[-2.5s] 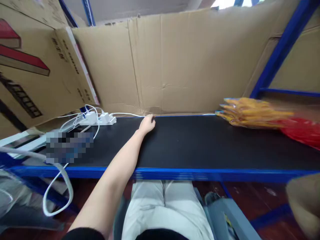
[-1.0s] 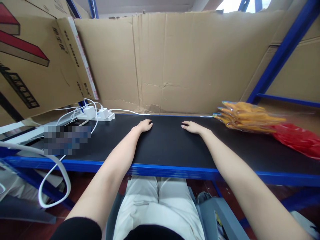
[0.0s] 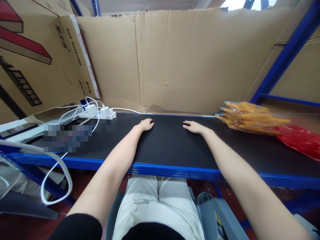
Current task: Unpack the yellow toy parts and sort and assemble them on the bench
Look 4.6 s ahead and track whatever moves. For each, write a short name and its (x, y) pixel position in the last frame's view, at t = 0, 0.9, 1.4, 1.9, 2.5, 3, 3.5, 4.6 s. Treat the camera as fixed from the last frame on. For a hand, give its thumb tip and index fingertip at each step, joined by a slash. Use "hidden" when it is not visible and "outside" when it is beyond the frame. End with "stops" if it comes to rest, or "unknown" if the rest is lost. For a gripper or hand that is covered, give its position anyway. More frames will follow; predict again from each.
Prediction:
clear plastic bag with colorful header: (245, 109) (245, 109) hidden hidden (167, 121) (168, 118) (167, 118) (168, 115)
bunch of yellow toy parts: (245, 110) (245, 110) hidden hidden (167, 121) (168, 120) (167, 119) (166, 117)
left hand: (153, 123)/(153, 121) (153, 124)/(153, 121) (153, 124)/(153, 121) (153, 123)/(153, 121) (156, 123)/(158, 122) (162, 116)/(162, 117) (157, 120)/(156, 121) (159, 118)/(157, 115)
right hand: (183, 126)/(182, 123) (244, 115)/(229, 111) unknown

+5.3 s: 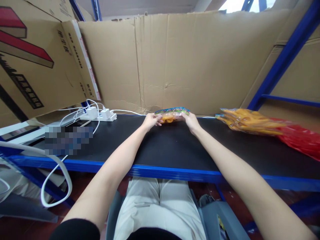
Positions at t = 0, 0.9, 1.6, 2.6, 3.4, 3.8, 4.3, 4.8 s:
left hand: (161, 116)/(162, 118) (163, 116)/(164, 118) (163, 110)/(164, 108) (158, 111)/(157, 114) (157, 109)/(155, 117) (155, 109)/(156, 114) (154, 109)/(155, 114) (150, 110)/(152, 112)
right hand: (182, 112)/(178, 114) (181, 108)/(181, 112) (188, 106)/(183, 105) (184, 109)/(182, 116) (186, 109)/(184, 112) (188, 106)/(185, 112) (186, 107)/(184, 110) (182, 109)/(181, 112)

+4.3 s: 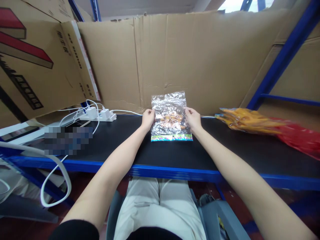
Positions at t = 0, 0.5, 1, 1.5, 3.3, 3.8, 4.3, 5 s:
clear plastic bag with colorful header: (170, 117) (168, 119) (169, 120) (176, 116) hidden (123, 112) (123, 116) (123, 116)
left hand: (154, 109)/(154, 114) (150, 110)/(151, 112) (147, 107)/(149, 110) (169, 118)/(165, 105) unknown
right hand: (186, 107)/(183, 110) (182, 109)/(181, 112) (180, 111)/(179, 111) (191, 108)/(187, 107) (173, 130)/(171, 120) (174, 130)/(171, 120) (182, 118)/(180, 115) (241, 117)/(231, 115)

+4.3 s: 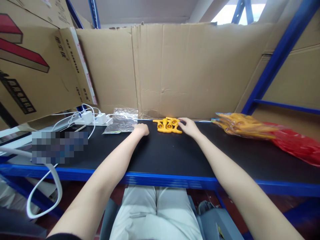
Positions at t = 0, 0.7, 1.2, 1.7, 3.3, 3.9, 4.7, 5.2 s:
clear plastic bag with colorful header: (242, 121) (242, 121) (235, 119) (227, 117) (165, 122) (172, 123) (170, 122) (165, 122)
bunch of yellow toy parts: (242, 122) (242, 122) (235, 120) (227, 118) (165, 122) (172, 123) (171, 122) (166, 123)
left hand: (148, 131)/(147, 127) (138, 131)/(138, 128) (139, 128)/(141, 126) (147, 127)/(151, 125) (150, 125)/(153, 118) (160, 126)/(160, 122) (162, 127)/(160, 123) (163, 131)/(160, 121)
right hand: (179, 122)/(177, 119) (237, 121)/(227, 120) unknown

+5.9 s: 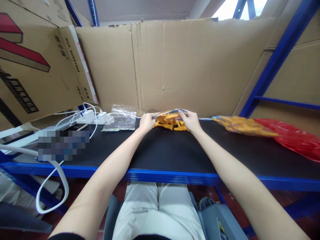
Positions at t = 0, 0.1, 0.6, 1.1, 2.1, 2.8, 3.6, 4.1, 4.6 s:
clear plastic bag with colorful header: (169, 117) (169, 117) (171, 115) (170, 114) (169, 108) (168, 104) (169, 114) (169, 115) (170, 119)
bunch of yellow toy parts: (169, 119) (169, 119) (170, 119) (170, 119) (178, 123) stops
left hand: (155, 118)/(160, 113) (155, 119)/(160, 112) (158, 114)/(156, 111) (157, 110)/(159, 112) (160, 109)/(161, 104) (145, 102)/(149, 98) (155, 107)/(156, 111) (157, 108)/(156, 115) (155, 108)/(153, 117)
right hand: (178, 111)/(175, 111) (179, 110)/(175, 109) (181, 107)/(177, 110) (181, 107)/(174, 109) (180, 109)/(175, 105) (197, 102)/(182, 107) (183, 107)/(185, 107) (180, 111)/(182, 112) (182, 108)/(187, 114)

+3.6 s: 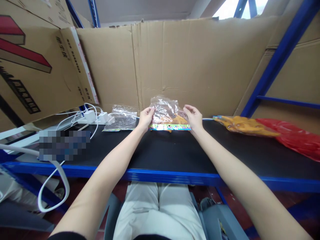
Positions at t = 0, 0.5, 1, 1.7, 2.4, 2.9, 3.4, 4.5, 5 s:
clear plastic bag with colorful header: (169, 114) (170, 115) (170, 119) (169, 123) (178, 109) (178, 108) (176, 109) (137, 104) (128, 112)
left hand: (155, 107)/(157, 111) (158, 108)/(156, 115) (155, 108)/(153, 117) (154, 108)/(152, 115) (154, 106)/(157, 114) (166, 124)/(165, 125) (156, 119)/(156, 115) (137, 111)/(140, 100) unknown
right hand: (184, 107)/(186, 107) (181, 111)/(182, 112) (183, 108)/(188, 114) (183, 108)/(185, 113) (197, 104)/(197, 111) (196, 111)/(196, 113) (192, 111)/(195, 115) (193, 111)/(190, 112) (175, 120)/(172, 119)

